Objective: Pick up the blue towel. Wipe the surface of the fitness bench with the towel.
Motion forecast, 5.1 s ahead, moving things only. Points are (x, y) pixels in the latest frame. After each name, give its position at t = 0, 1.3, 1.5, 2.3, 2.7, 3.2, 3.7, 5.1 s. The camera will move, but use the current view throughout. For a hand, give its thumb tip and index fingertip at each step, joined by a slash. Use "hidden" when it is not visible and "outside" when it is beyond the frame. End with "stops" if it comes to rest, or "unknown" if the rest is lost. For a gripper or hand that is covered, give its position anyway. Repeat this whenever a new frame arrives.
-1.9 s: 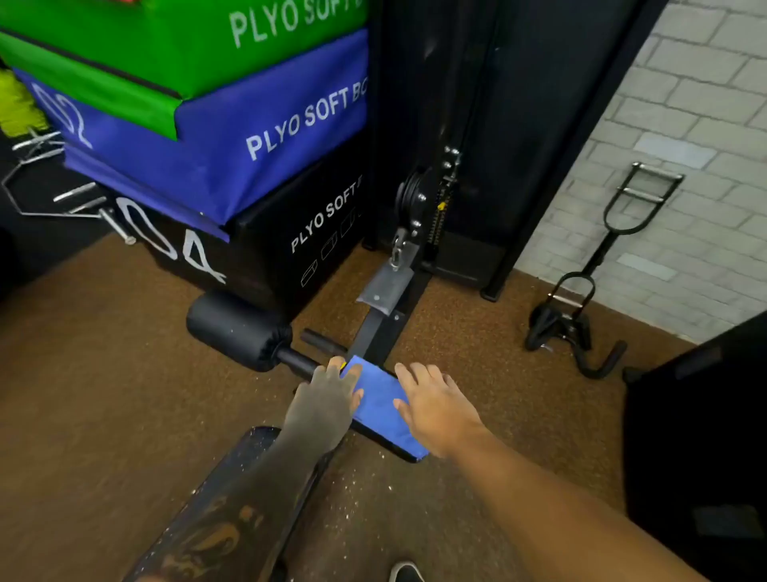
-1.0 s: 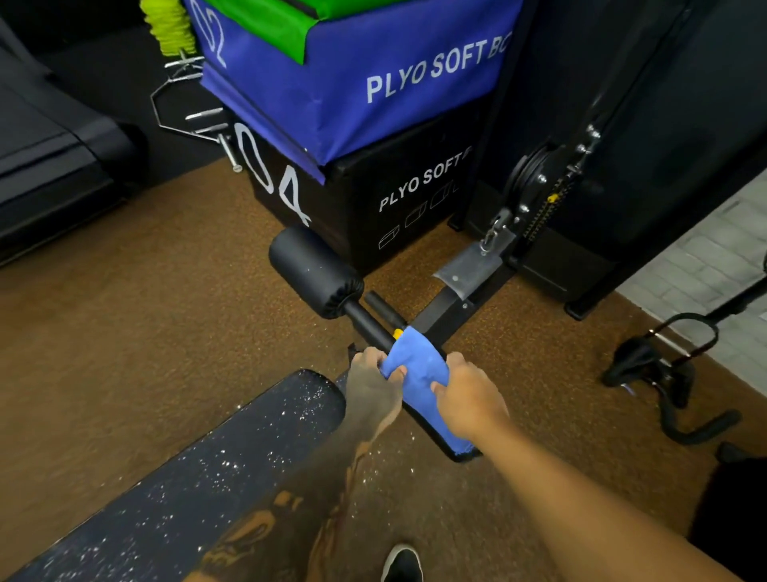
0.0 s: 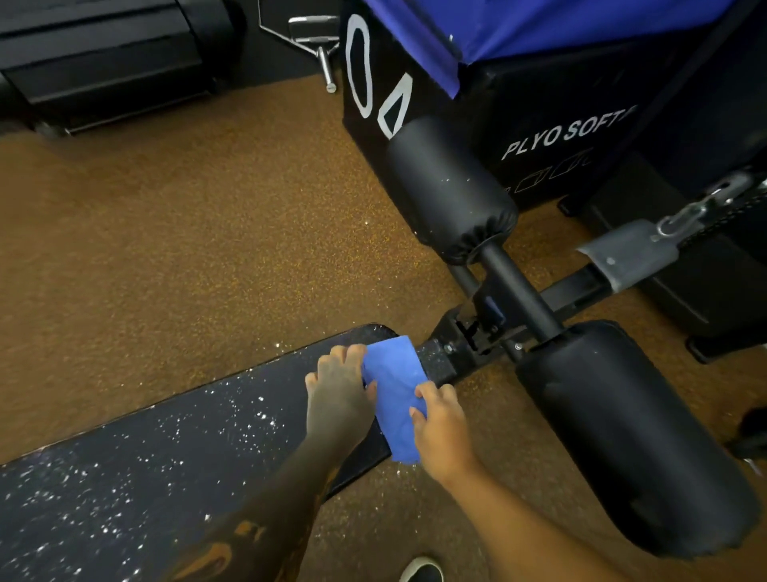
blue towel: (397, 394) (385, 370) (380, 380) (374, 367) (361, 389) (365, 380) (361, 370) (348, 393)
left hand: (374, 387)/(365, 359) (375, 460)/(336, 407) (375, 460)/(336, 409) (373, 462)/(335, 403) (372, 463)/(331, 407) (371, 467)/(306, 394) (359, 480)/(292, 393) (354, 489)/(292, 393)
right hand: (415, 406)/(415, 393) (365, 366)/(368, 329) (365, 374)/(364, 336) (358, 362)/(357, 325) (355, 393)/(342, 355) (349, 387)/(339, 350) (347, 366)/(344, 332) (339, 400)/(340, 353)

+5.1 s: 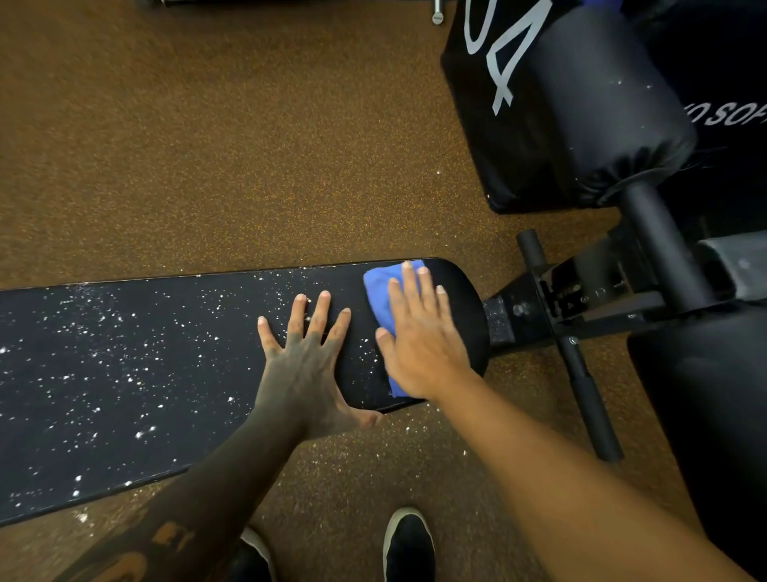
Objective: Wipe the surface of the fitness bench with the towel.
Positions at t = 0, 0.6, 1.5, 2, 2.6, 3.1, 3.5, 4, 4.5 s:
blue towel: (400, 322) (395, 370) (374, 370) (378, 356) (358, 344) (346, 313) (321, 305) (326, 303) (330, 304)
left hand: (388, 419)/(341, 305) (377, 424)/(338, 308) (363, 427)/(319, 305) (346, 434)/(303, 314) (334, 432)/(289, 316) (329, 432)/(279, 315) (327, 432)/(278, 316) (327, 432)/(278, 316) (328, 433)/(271, 316)
right hand: (389, 327)/(401, 278) (381, 397)/(383, 350) (367, 383)/(366, 339) (360, 349)/(365, 309) (341, 333)/(345, 292) (335, 293)/(339, 255) (299, 293)/(293, 258) (308, 291)/(304, 254) (310, 297)/(306, 259)

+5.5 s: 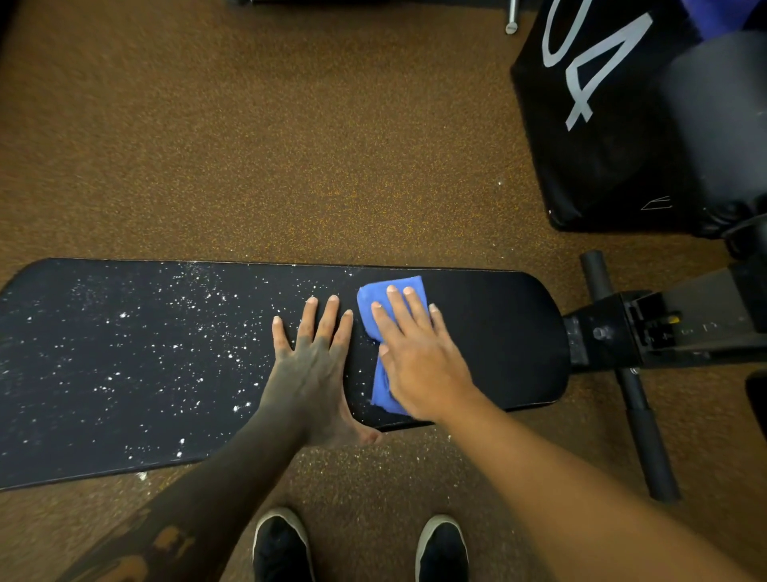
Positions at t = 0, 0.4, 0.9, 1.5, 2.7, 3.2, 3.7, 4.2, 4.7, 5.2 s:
blue towel: (397, 340) (396, 372) (416, 386) (384, 394) (362, 344) (361, 313) (330, 307) (326, 303) (350, 341) (347, 386)
left hand: (392, 440)/(343, 306) (383, 442)/(342, 311) (365, 450)/(334, 314) (360, 447)/(329, 313) (343, 440)/(303, 323) (344, 438)/(294, 323) (341, 440)/(287, 327) (327, 447)/(286, 332) stops
right hand: (386, 344)/(384, 300) (382, 369)/(387, 320) (408, 391)/(422, 346) (371, 404)/(375, 353) (346, 331)/(340, 287) (337, 292)/(341, 253) (314, 283)/(305, 247) (302, 299)/(303, 256) (335, 350)/(339, 305) (349, 400)/(344, 356)

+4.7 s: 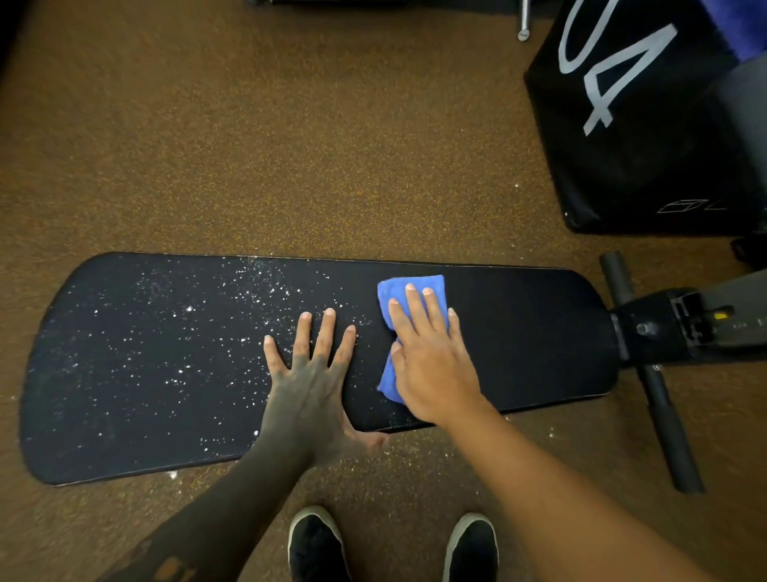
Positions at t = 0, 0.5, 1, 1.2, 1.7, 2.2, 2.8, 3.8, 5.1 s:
blue towel: (412, 336) (413, 379) (421, 374) (407, 380) (384, 381) (364, 379) (362, 368) (335, 309) (313, 325)
left hand: (398, 439)/(346, 327) (398, 437)/(346, 328) (388, 443)/(341, 328) (378, 445)/(335, 327) (363, 444)/(329, 326) (356, 441)/(312, 319) (357, 444)/(306, 318) (337, 441)/(285, 316) (325, 446)/(265, 321)
right hand: (398, 344)/(400, 301) (415, 393)/(408, 350) (408, 385)/(405, 342) (401, 391)/(396, 349) (378, 388)/(379, 341) (346, 380)/(354, 329) (353, 353)/(349, 313) (331, 284)/(323, 249) (313, 312)/(299, 286)

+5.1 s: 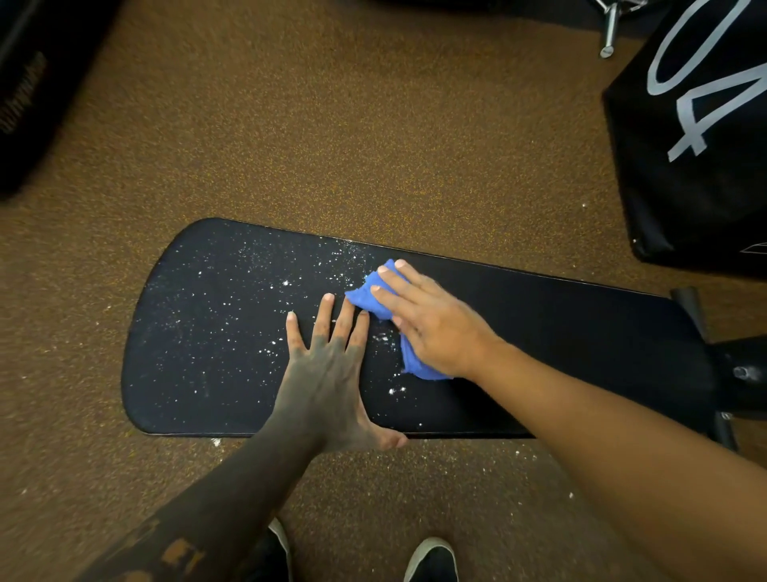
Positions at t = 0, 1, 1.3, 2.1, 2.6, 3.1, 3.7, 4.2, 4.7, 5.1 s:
blue towel: (401, 317) (403, 325) (401, 327) (391, 304) (390, 371) (380, 412) (391, 414) (354, 414) (361, 384) (364, 347)
left hand: (414, 440)/(360, 306) (410, 438)/(351, 306) (398, 439)/(350, 307) (383, 448)/(351, 312) (376, 448)/(350, 313) (364, 451)/(348, 312) (347, 452)/(342, 316) (339, 450)/(333, 315) (334, 446)/(319, 310) (332, 445)/(318, 309)
right hand: (406, 303)/(391, 275) (406, 298)/(417, 276) (410, 338)/(396, 298) (390, 318)/(382, 280) (390, 372)/(389, 330) (381, 425)/(381, 383) (386, 436)/(391, 391) (371, 434)/(362, 390) (370, 377)/(364, 341) (372, 332)/(367, 297)

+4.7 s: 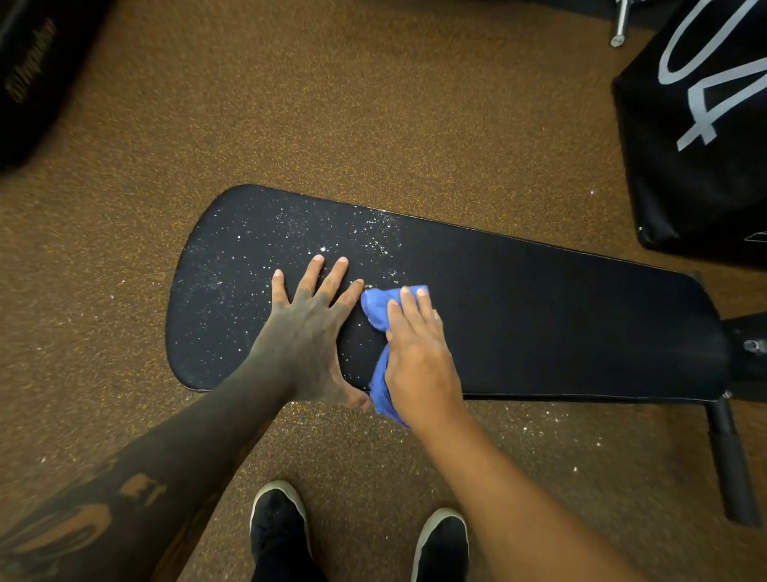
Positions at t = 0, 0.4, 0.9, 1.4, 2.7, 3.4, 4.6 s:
blue towel: (395, 348) (397, 314) (395, 295) (394, 262) (361, 270) (343, 248) (329, 246)
left hand: (375, 403)/(357, 275) (372, 402)/(356, 274) (375, 399)/(353, 270) (373, 395)/(338, 264) (374, 393)/(321, 270) (371, 393)/(319, 268) (302, 300)/(265, 247)
right hand: (403, 342)/(399, 308) (406, 299)/(400, 265) (399, 284)/(391, 255) (401, 240)/(399, 219) (371, 251)/(355, 222) (350, 224)/(331, 204) (331, 230)/(314, 212)

